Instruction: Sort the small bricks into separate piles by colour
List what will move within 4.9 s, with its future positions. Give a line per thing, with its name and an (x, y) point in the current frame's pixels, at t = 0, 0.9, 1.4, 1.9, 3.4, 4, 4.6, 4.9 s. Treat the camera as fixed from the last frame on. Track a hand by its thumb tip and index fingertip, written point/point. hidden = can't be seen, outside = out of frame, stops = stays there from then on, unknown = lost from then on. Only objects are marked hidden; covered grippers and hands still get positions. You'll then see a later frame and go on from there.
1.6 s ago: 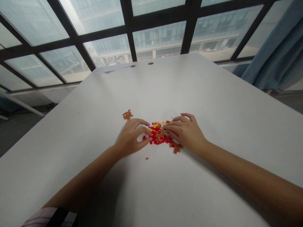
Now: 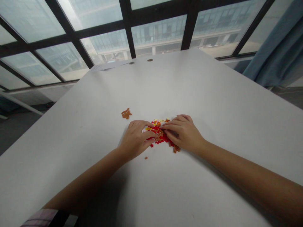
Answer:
small brown brick: hidden (139, 123) (123, 115) hidden hidden hidden hidden hidden
left hand: (155, 138)/(157, 137) (137, 122)/(136, 122) (122, 116)/(123, 115) (151, 135)/(151, 134) (122, 115)/(123, 113) (133, 123)/(132, 124) (157, 141)/(160, 138) (156, 140)/(158, 139)

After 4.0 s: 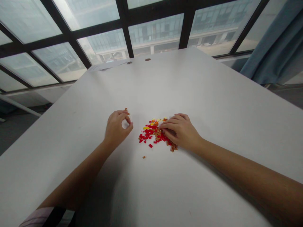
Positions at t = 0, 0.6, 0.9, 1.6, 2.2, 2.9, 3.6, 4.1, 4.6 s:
left hand: (131, 123)/(129, 123) (155, 139)/(157, 137) (153, 139)/(155, 138) (122, 118)/(122, 117) (119, 114)/(119, 115) (122, 117)/(121, 116) (119, 117)/(113, 113) (119, 116)/(119, 117) (122, 117)/(121, 116)

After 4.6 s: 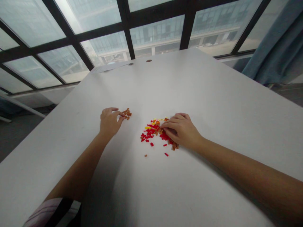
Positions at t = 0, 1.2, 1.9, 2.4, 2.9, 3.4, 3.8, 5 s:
left hand: (124, 117)/(123, 116) (126, 115)/(127, 114) (127, 114)/(125, 115) (121, 111)/(120, 111) (135, 115)/(127, 105) (119, 101)/(125, 102) (127, 119)/(127, 119) (142, 123)/(144, 123)
right hand: (165, 129)/(160, 129) (165, 128)/(160, 129) (165, 129)/(161, 130) (165, 128)/(160, 129) (166, 128)/(161, 130) (166, 128)/(161, 129) (167, 128)/(162, 129) (172, 129)/(165, 131)

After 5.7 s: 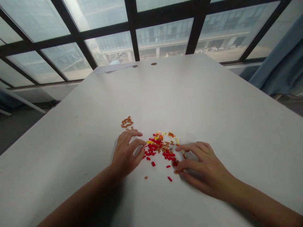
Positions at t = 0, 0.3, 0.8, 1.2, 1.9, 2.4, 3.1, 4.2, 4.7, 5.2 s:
small brown brick: (176, 172) (178, 164) (174, 169) (126, 126) (125, 127) hidden hidden hidden hidden hidden
small brown brick: hidden hidden hidden hidden hidden hidden (179, 163) (174, 175) (173, 177) (148, 145)
left hand: (143, 144)/(145, 145) (148, 147)/(151, 149) (170, 165)/(171, 166) (123, 125)/(122, 126) (124, 126)/(123, 127) (132, 130)/(132, 133) (136, 133)/(135, 135) (172, 175)/(169, 171) (172, 177)/(170, 174) (146, 145)/(145, 144)
right hand: (184, 168)/(177, 170) (183, 162)/(180, 163) (182, 170)/(177, 167) (185, 157)/(180, 156) (186, 155)/(180, 154) (184, 163)/(183, 161) (185, 163)/(182, 164) (180, 173)/(176, 172) (178, 178)/(176, 173) (182, 171)/(179, 157)

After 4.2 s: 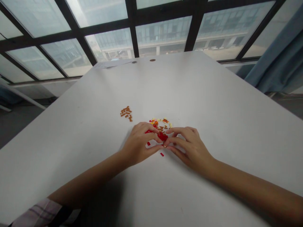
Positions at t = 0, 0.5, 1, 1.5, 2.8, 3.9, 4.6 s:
small brown brick: (164, 146) (163, 146) (144, 125) (122, 118) hidden hidden hidden
small brown brick: hidden hidden hidden (170, 138) (163, 145) (125, 117) hidden
left hand: (162, 146)/(161, 143) (162, 146)/(161, 144) (141, 124)/(141, 124) (120, 118)/(119, 116) (160, 145)/(161, 143) (123, 117)/(122, 117) (142, 130)/(141, 129)
right hand: (169, 144)/(166, 144) (166, 146)/(165, 144) (170, 141)/(168, 130) (173, 138)/(171, 136) (166, 146)/(166, 144) (169, 140)/(167, 141) (170, 138)/(168, 138)

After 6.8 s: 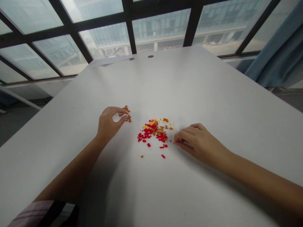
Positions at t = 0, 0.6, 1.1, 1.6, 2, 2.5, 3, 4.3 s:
pile of mixed red, yellow and brown bricks: (154, 131) (154, 131) (154, 131) (154, 131) (154, 131) (153, 130) (154, 130) (163, 133)
small brown brick: (175, 141) (165, 146) (164, 147) (163, 148) (143, 125) hidden hidden hidden
left hand: (127, 115)/(126, 113) (160, 147)/(160, 145) (161, 147)/(162, 148) (159, 148)/(160, 148) (141, 125)/(140, 126) (129, 117)/(128, 114) (139, 126)/(134, 111) (165, 157)/(166, 123)
right hand: (176, 140)/(176, 143) (169, 148)/(170, 149) (169, 149)/(166, 152) (168, 151)/(164, 151) (170, 144)/(163, 139) (167, 144)/(159, 130) (165, 151)/(154, 142) (169, 127)/(159, 122)

